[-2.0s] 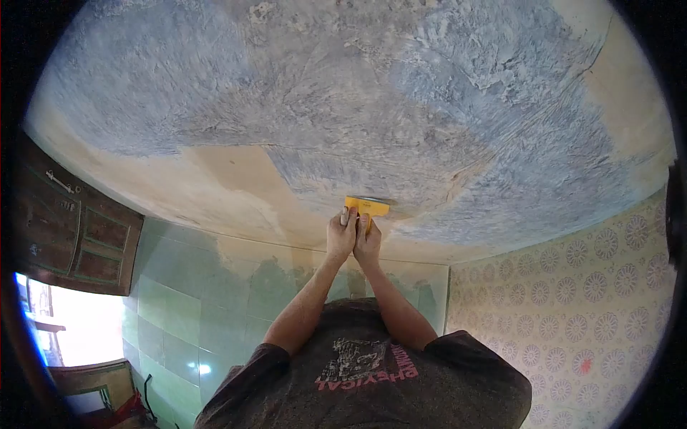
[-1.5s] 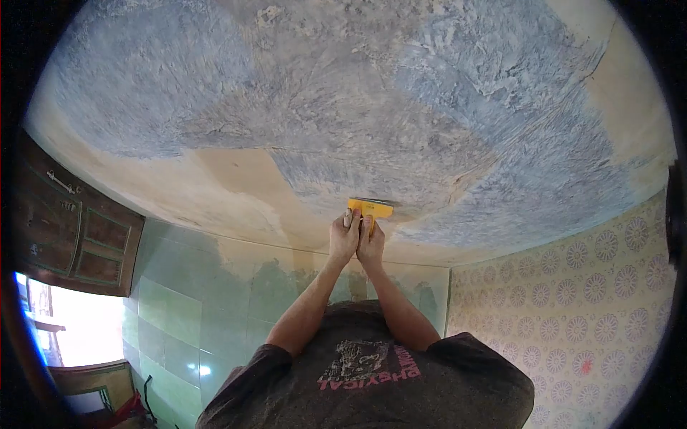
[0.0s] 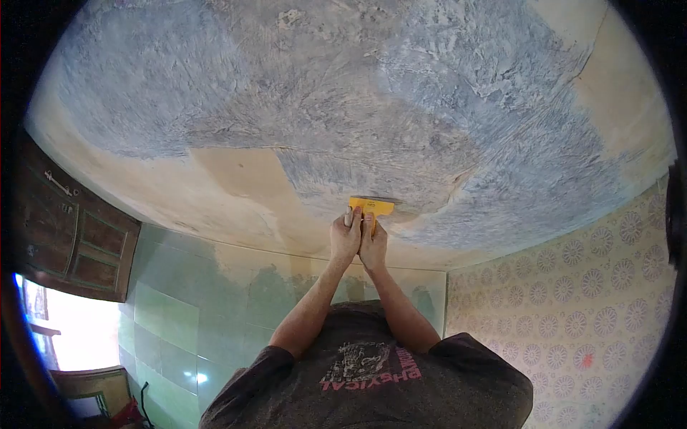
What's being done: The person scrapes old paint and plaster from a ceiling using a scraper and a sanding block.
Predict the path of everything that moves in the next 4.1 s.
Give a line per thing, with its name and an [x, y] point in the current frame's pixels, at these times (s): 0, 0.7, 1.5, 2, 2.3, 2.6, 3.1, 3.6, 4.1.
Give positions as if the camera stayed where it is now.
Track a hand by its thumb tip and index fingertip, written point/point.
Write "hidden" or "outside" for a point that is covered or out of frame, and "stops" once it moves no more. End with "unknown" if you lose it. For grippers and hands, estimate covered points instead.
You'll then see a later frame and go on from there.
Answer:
yellow scraper: [370, 210] [372, 214] [371, 210] [372, 210] [375, 208] [374, 214] [384, 214] [383, 202] [364, 211]
small dusty grey sanding tool: [348, 218] [349, 220] [348, 215] [349, 216] [351, 214] [352, 219] [362, 218] [358, 209] [342, 218]
left hand: [359, 209]/[357, 223] [360, 211]/[358, 226] [359, 210]/[355, 221] [362, 207]/[357, 220] [364, 205]/[359, 216] [364, 212]/[360, 223] [374, 212]/[370, 221] [370, 203]/[366, 214] [351, 211]/[348, 221]
right hand: [368, 215]/[358, 224] [369, 218]/[361, 227] [370, 214]/[356, 223] [371, 215]/[359, 223] [374, 211]/[359, 224] [375, 218]/[359, 231] [383, 217]/[367, 229] [384, 208]/[371, 217] [361, 213]/[350, 220]

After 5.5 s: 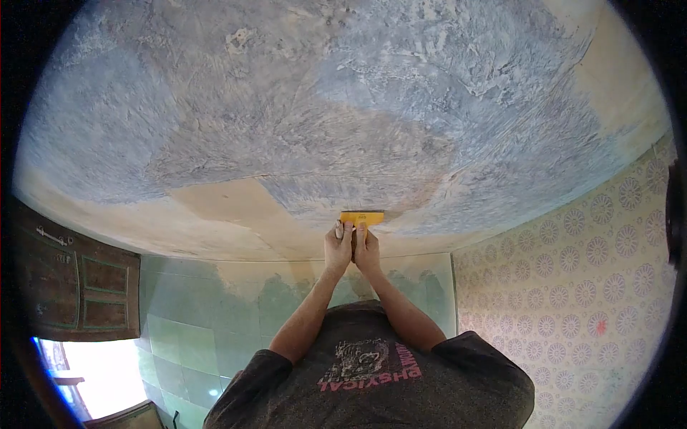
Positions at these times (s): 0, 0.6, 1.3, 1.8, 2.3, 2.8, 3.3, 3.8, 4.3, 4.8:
yellow scraper: [362, 221] [362, 220] [363, 218] [362, 219] [364, 222] [364, 223] [367, 219] [348, 210] [343, 221] [344, 223]
small dusty grey sanding tool: [339, 230] [337, 228] [337, 229] [337, 230] [337, 231] [338, 231] [340, 228] [320, 223] [316, 229] [318, 229]
left hand: [348, 223]/[349, 234] [345, 221]/[351, 233] [346, 221]/[347, 237] [345, 223]/[348, 234] [347, 222]/[350, 233] [348, 223]/[349, 236] [349, 222]/[350, 236] [329, 214]/[335, 226] [323, 220]/[328, 231] [326, 222]/[329, 230]
right hand: [361, 226]/[350, 240] [361, 224]/[351, 233] [355, 221]/[351, 231] [352, 221]/[349, 229] [354, 222]/[350, 228] [355, 223]/[353, 231] [357, 220]/[354, 232] [338, 214]/[340, 221] [332, 220]/[330, 224] [333, 221]/[332, 228]

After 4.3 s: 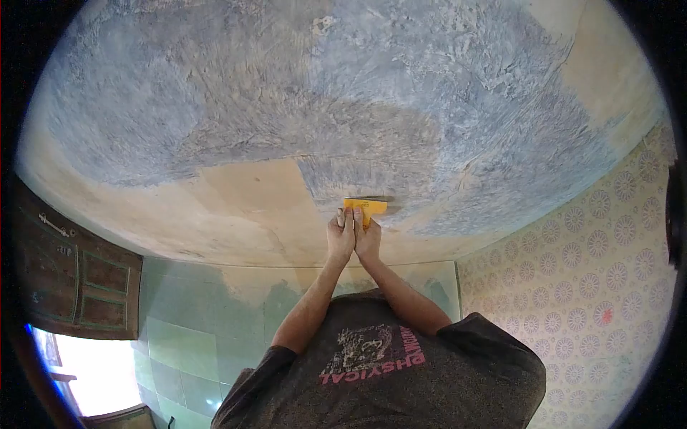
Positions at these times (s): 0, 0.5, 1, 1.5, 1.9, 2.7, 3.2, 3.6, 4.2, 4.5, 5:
yellow scraper: [366, 210] [366, 213] [367, 206] [369, 209] [368, 208] [368, 204] [370, 208] [370, 196] stops
left hand: [348, 209]/[352, 221] [350, 211]/[352, 220] [349, 209]/[351, 217] [352, 208]/[352, 217] [352, 209]/[352, 220] [351, 202]/[352, 213] [353, 208]/[354, 220] [352, 201]/[355, 209] stops

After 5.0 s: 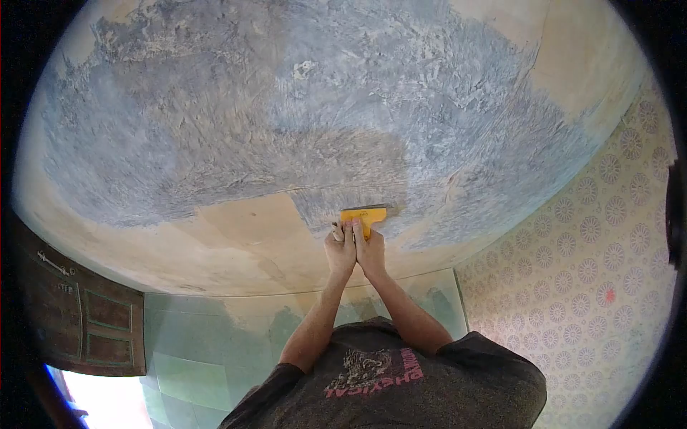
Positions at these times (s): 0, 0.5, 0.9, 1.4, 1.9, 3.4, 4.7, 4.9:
yellow scraper: [366, 219] [364, 223] [365, 226] [367, 224] [368, 221] [358, 223] [357, 228] [357, 230]
right hand: [357, 223]/[353, 231] [354, 224]/[351, 232] [355, 228]/[353, 236] [358, 225]/[356, 236] [359, 224]/[357, 233] [349, 227]/[349, 235] stops

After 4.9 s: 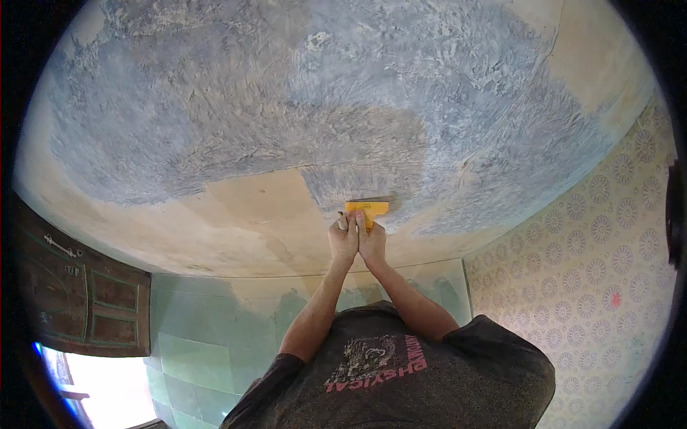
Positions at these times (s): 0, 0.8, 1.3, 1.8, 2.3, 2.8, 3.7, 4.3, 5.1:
yellow scraper: [368, 211] [368, 207] [370, 210] [378, 231] [385, 241] [389, 285] [450, 134] [513, 39] [523, 36]
small dusty grey sanding tool: [342, 221] [340, 218] [344, 221] [354, 238] [335, 245] [300, 313] [393, 136] [469, 23] [477, 19]
left hand: [351, 213]/[353, 222] [351, 210]/[351, 221] [354, 213]/[355, 223] [363, 233]/[366, 243] [345, 238]/[351, 243] [311, 310]/[313, 318] [423, 129]/[415, 142] [501, 18]/[494, 41] [504, 10]/[503, 41]
right hand: [358, 213]/[357, 224] [357, 209]/[356, 219] [360, 211]/[360, 224] [371, 232]/[366, 244] [380, 243]/[379, 261] [385, 288]/[386, 290] [450, 182]/[470, 148] [516, 75]/[527, 50] [535, 71]/[534, 52]

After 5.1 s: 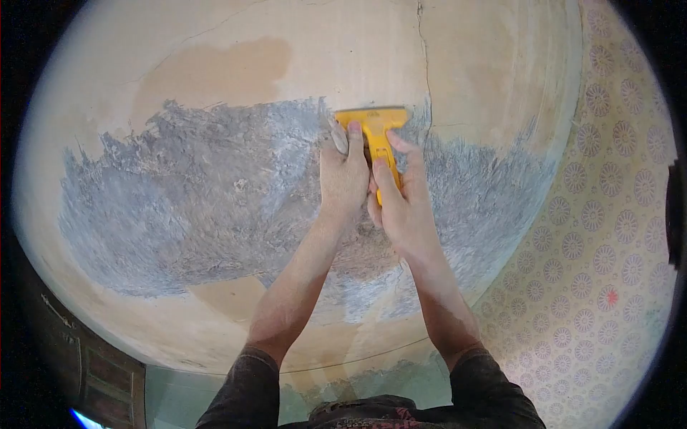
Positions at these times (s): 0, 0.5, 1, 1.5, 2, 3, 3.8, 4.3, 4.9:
yellow scraper: [375, 135] [373, 134] [377, 130] [388, 144] [385, 137] [382, 134] [385, 132] [373, 121] [373, 135]
small dusty grey sanding tool: [338, 137] [336, 137] [338, 131] [351, 143] [347, 135] [341, 133] [342, 131] [329, 120] [331, 135]
left hand: [354, 121]/[369, 143] [350, 125]/[365, 147] [354, 120]/[372, 144] [367, 135]/[377, 157] [366, 128]/[378, 154] [361, 124]/[374, 150] [357, 120]/[375, 143] [348, 111]/[365, 137] [346, 124]/[362, 145]
right hand: [380, 165]/[387, 144] [377, 166]/[384, 146] [384, 161]/[391, 142] [394, 169]/[399, 151] [387, 165]/[396, 147] [387, 162]/[393, 143] [388, 154]/[396, 138] [375, 148]/[385, 133] [374, 164]/[383, 147]

